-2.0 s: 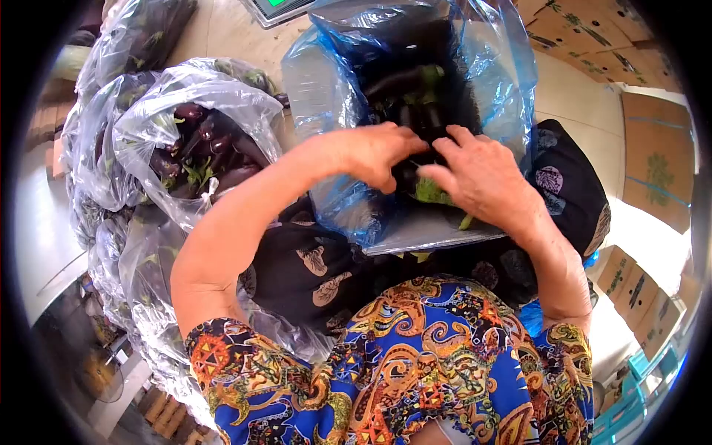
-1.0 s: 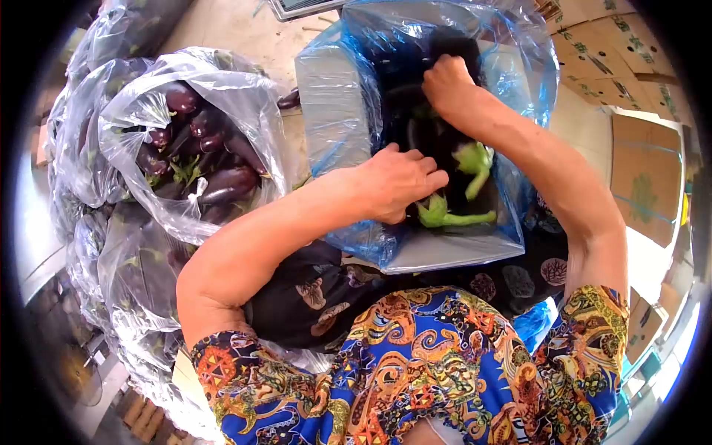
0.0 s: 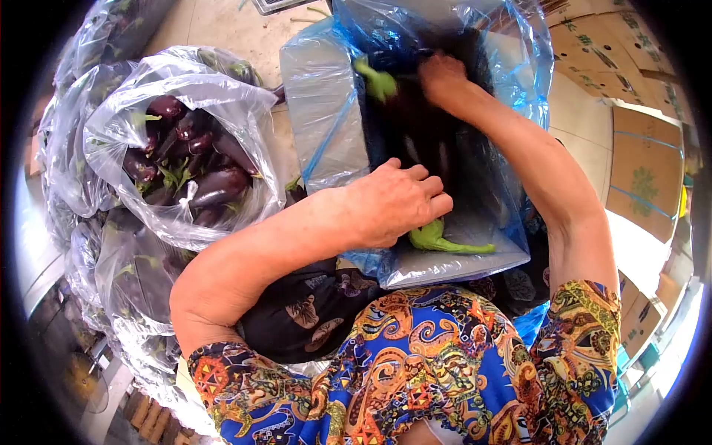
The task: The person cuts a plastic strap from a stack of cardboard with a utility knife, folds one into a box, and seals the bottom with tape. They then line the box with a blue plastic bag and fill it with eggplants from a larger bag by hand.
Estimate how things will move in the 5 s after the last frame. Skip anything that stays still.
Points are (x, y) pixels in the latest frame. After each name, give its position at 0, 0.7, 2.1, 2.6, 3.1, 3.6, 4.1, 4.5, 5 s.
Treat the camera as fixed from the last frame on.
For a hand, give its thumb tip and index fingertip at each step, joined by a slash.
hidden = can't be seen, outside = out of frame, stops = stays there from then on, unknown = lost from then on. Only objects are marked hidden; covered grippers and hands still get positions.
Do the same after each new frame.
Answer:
dark eggplant with thick green stem: (409, 113) (400, 103) (406, 112) (376, 91) (381, 102) (386, 113) stops
left hand: (398, 218)/(429, 206) (417, 147)/(428, 136) (393, 143)/(368, 103) (385, 139)/(395, 117) (367, 141)/(377, 128) (297, 251)/(291, 239) (289, 275)/(284, 270) (304, 315)/(304, 309) (309, 288)/(315, 279)
right hand: (430, 84)/(429, 76) (423, 85)/(422, 79) (398, 72)/(392, 70) (394, 74)/(393, 71) (393, 114)/(378, 104) (353, 277)/(350, 267) (363, 257)/(365, 253) (318, 249)/(313, 244) (301, 272)/(302, 264)

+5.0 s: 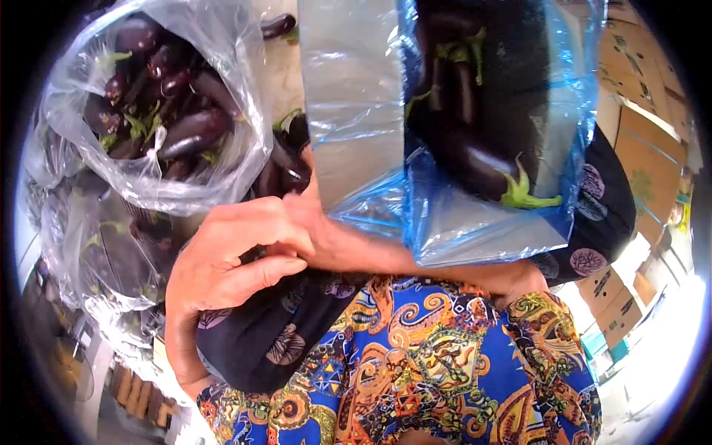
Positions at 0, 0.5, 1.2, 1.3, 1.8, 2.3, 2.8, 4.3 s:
dark eggplant with long bent stem: (473, 161) (456, 156) (413, 39) (415, 35) (392, 39) (392, 39) (392, 39) hidden
large plump purple eggplant: (194, 132) (194, 132) (194, 132) (194, 132) (194, 132) (194, 132) (197, 140) (476, 98)
blue plastic liner bag: (456, 111) (456, 111) (456, 111) (456, 111) (456, 111) (456, 111) (456, 111) (428, 90)
left hand: (295, 263)/(303, 251) (442, 168)/(489, 133) (403, 72)/(440, 59) (408, 75)/(440, 59) (169, 35)/(176, 8) (189, 137)/(192, 145) (182, 134)/(190, 131) (472, 131)/(438, 45)
right hand: (281, 237)/(283, 227) (278, 241)/(273, 233) (345, 263)/(333, 234) (346, 256)/(333, 230) (362, 241)/(353, 218) (378, 274)/(367, 247) (489, 357)/(468, 316) (541, 89)/(542, 87)

